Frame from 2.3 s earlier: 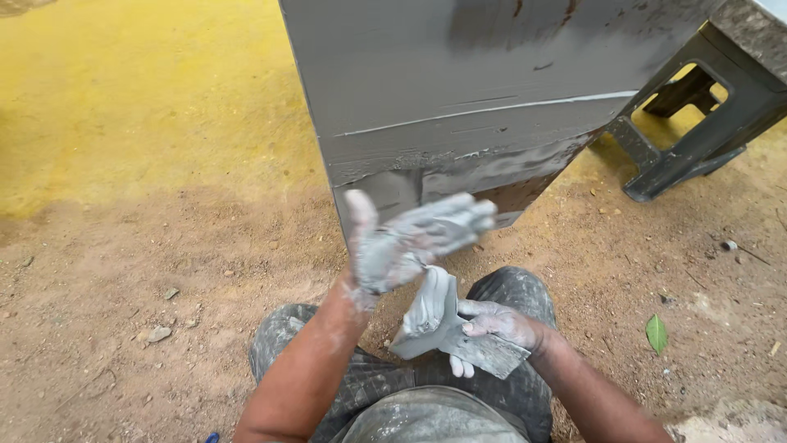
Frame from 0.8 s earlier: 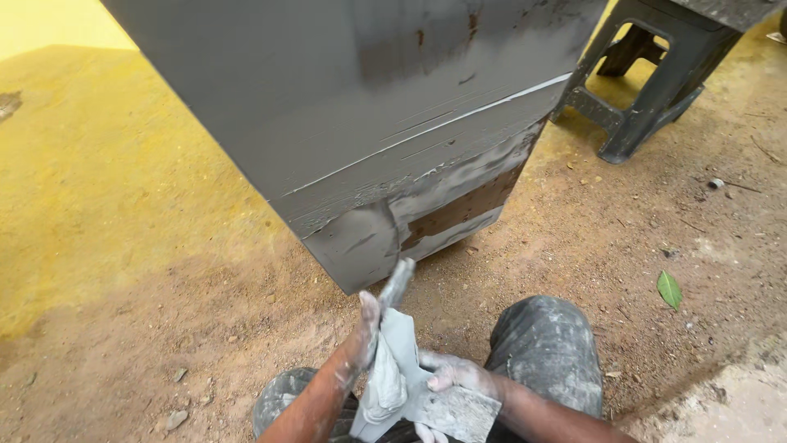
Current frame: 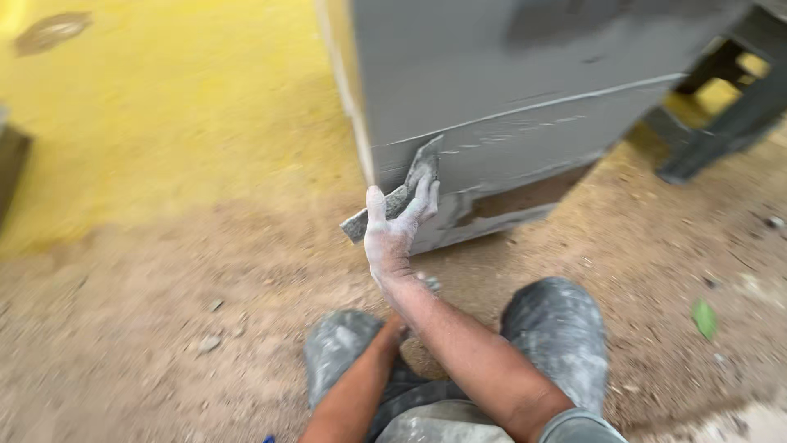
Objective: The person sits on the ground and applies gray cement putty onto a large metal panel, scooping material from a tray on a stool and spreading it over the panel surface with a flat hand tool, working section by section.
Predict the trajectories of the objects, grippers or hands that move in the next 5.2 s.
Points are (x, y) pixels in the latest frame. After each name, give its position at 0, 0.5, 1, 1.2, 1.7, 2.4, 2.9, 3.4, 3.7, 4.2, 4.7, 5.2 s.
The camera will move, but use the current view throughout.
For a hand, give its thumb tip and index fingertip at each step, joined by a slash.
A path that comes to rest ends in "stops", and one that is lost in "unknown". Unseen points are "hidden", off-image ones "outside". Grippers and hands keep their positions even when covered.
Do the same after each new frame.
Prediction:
flat metal putty scraper: (406, 191) (386, 285) (609, 174) (600, 201) (462, 266) (409, 130) (691, 91) (707, 149) (515, 332) (492, 237) (510, 306) (450, 368)
left hand: (430, 269)/(438, 268) (451, 294)/(449, 262) (488, 295)/(473, 245) (529, 264)/(511, 215) (409, 248)/(484, 231) (390, 258)/(448, 245) (394, 261)/(443, 262) (449, 226)/(490, 203) (482, 245)/(530, 236) (395, 251)/(474, 239) (437, 268)/(466, 240) (469, 273)/(481, 270)
right hand: (372, 181)/(438, 158) (408, 323)/(389, 284) (586, 200)/(602, 157) (582, 248)/(591, 208) (505, 297)/(474, 275) (451, 174)/(414, 150) (709, 136)/(681, 120) (696, 201)/(719, 148) (535, 337)/(497, 308) (508, 274)/(496, 250) (518, 342)/(518, 301) (482, 380)/(428, 360)

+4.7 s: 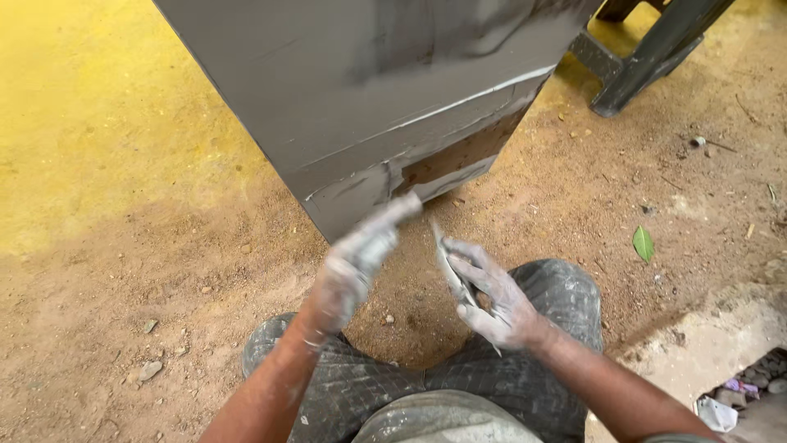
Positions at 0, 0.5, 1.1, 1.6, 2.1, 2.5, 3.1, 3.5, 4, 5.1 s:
flat metal putty scraper: (455, 277) (398, 358) (437, 240) (529, 104) (244, 227) (420, 223) (490, 193) (416, 274) (337, 157) (570, 147)
left hand: (360, 257)/(397, 214) (411, 247)/(426, 238) (306, 256)/(316, 246) (139, 260)/(144, 274) (223, 302)/(219, 293) (288, 302)/(268, 293) (399, 240)/(416, 237) (354, 235)/(413, 210) (263, 282)/(313, 237) (402, 196)/(440, 189)
right hand: (468, 312)/(461, 271) (432, 365)/(375, 352) (461, 238)/(422, 238) (523, 122)/(534, 101) (198, 214)/(279, 176) (429, 253)/(425, 206) (482, 216)/(489, 183) (453, 293)/(422, 284) (395, 174)/(351, 178) (578, 182)/(579, 144)

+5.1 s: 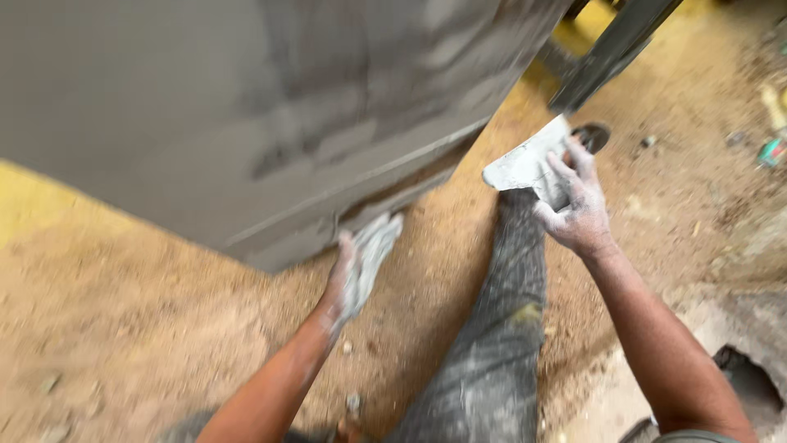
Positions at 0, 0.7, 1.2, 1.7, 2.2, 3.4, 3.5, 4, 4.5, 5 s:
flat metal putty scraper: (531, 162) (441, 270) (415, 256) (406, 291) (386, 393) (89, 337) (113, 352) (329, 312) (334, 375) (275, 222)
left hand: (343, 230)/(391, 212) (336, 297)/(341, 247) (328, 284)/(388, 269) (331, 302)/(348, 234) (340, 290)/(368, 272) outside outside (279, 350)/(206, 298) (242, 319)/(317, 265) (77, 395)/(131, 310)
right hand: (541, 201)/(541, 159) (448, 332)/(431, 306) (437, 294)/(430, 307) (404, 315)/(394, 279) (417, 395)/(373, 388) (67, 358)/(83, 283) (112, 403)/(69, 320) (348, 365)/(331, 316) (376, 383)/(342, 383) (332, 243)/(296, 238)

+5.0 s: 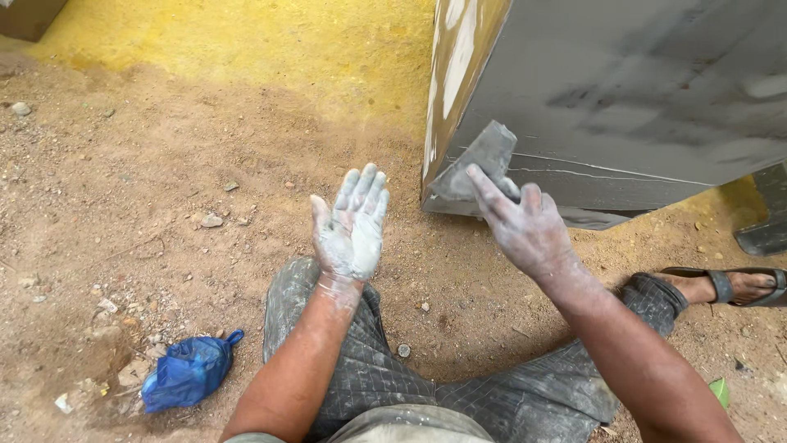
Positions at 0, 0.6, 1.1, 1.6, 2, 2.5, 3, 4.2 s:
flat metal putty scraper: (482, 167) (625, 191) (749, 215) (514, 344) (621, 246) (490, 313) (480, 338) (412, 203)
left hand: (307, 190)/(358, 163) (366, 200)/(392, 186) (470, 228)/(481, 229) (526, 275)/(559, 284) (461, 215)/(537, 226) (455, 196)/(523, 182) (487, 279)/(521, 268) (248, 205)/(278, 185)
right hand: (510, 209)/(489, 188) (634, 237)/(614, 200) (740, 255)/(733, 222) (535, 367)/(504, 338) (590, 296)/(611, 262) (513, 346)/(493, 317) (498, 357)/(468, 330) (398, 180)/(453, 188)

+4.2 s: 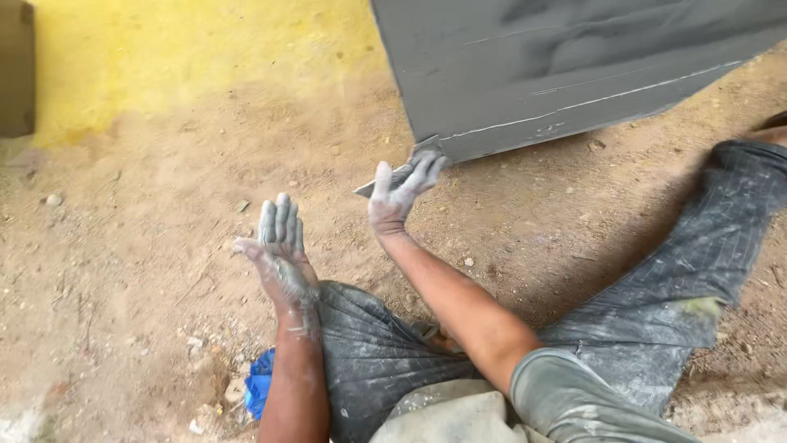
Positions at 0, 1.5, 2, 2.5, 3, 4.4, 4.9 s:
flat metal putty scraper: (406, 170) (545, 248) (463, 147) (465, 117) outside (593, 216) (575, 267)
left hand: (232, 244)/(265, 200) (494, 213)/(573, 197) (224, 226)/(275, 161) (333, 204)/(399, 167) (383, 203)/(439, 180) (497, 195)/(598, 180) (536, 265)/(584, 218)
right hand: (381, 150)/(449, 133) (589, 291)/(560, 261) (506, 172)/(467, 164) (512, 158)/(483, 137) (784, 133)/outside (610, 267)/(597, 236) (583, 293)/(559, 250)

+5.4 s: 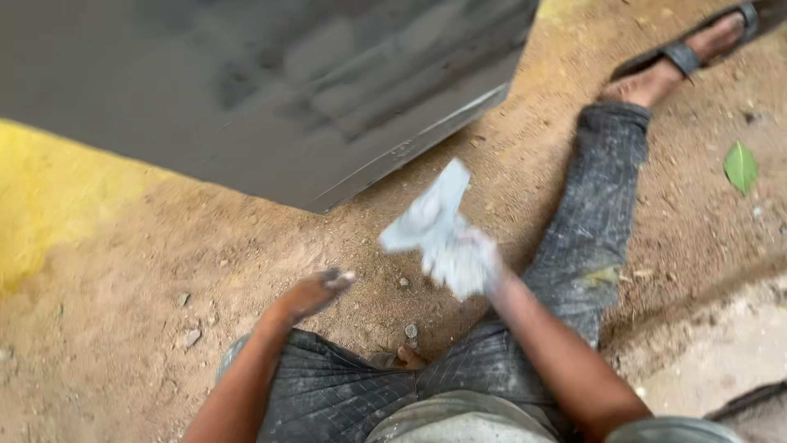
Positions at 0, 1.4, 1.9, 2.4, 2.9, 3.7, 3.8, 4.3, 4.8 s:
flat metal putty scraper: (434, 221) (378, 208) (502, 108) (533, 125) (385, 299) (321, 184) (378, 152) (578, 33) (483, 259)
left hand: (352, 277)/(340, 268) (225, 295)/(214, 277) (378, 289)/(381, 277) (402, 200)/(443, 178) (282, 240)/(340, 191) (176, 303)/(209, 244) (182, 301)/(219, 246) (243, 276)/(288, 236) (399, 256)/(471, 211)
right hand: (455, 226)/(427, 223) (392, 228)/(354, 223) (534, 106)/(484, 112) (543, 169)/(537, 126) (427, 312)/(391, 320) (356, 202)/(333, 189) (398, 173)/(376, 161) (594, 64)/(555, 43) (512, 293)/(481, 252)

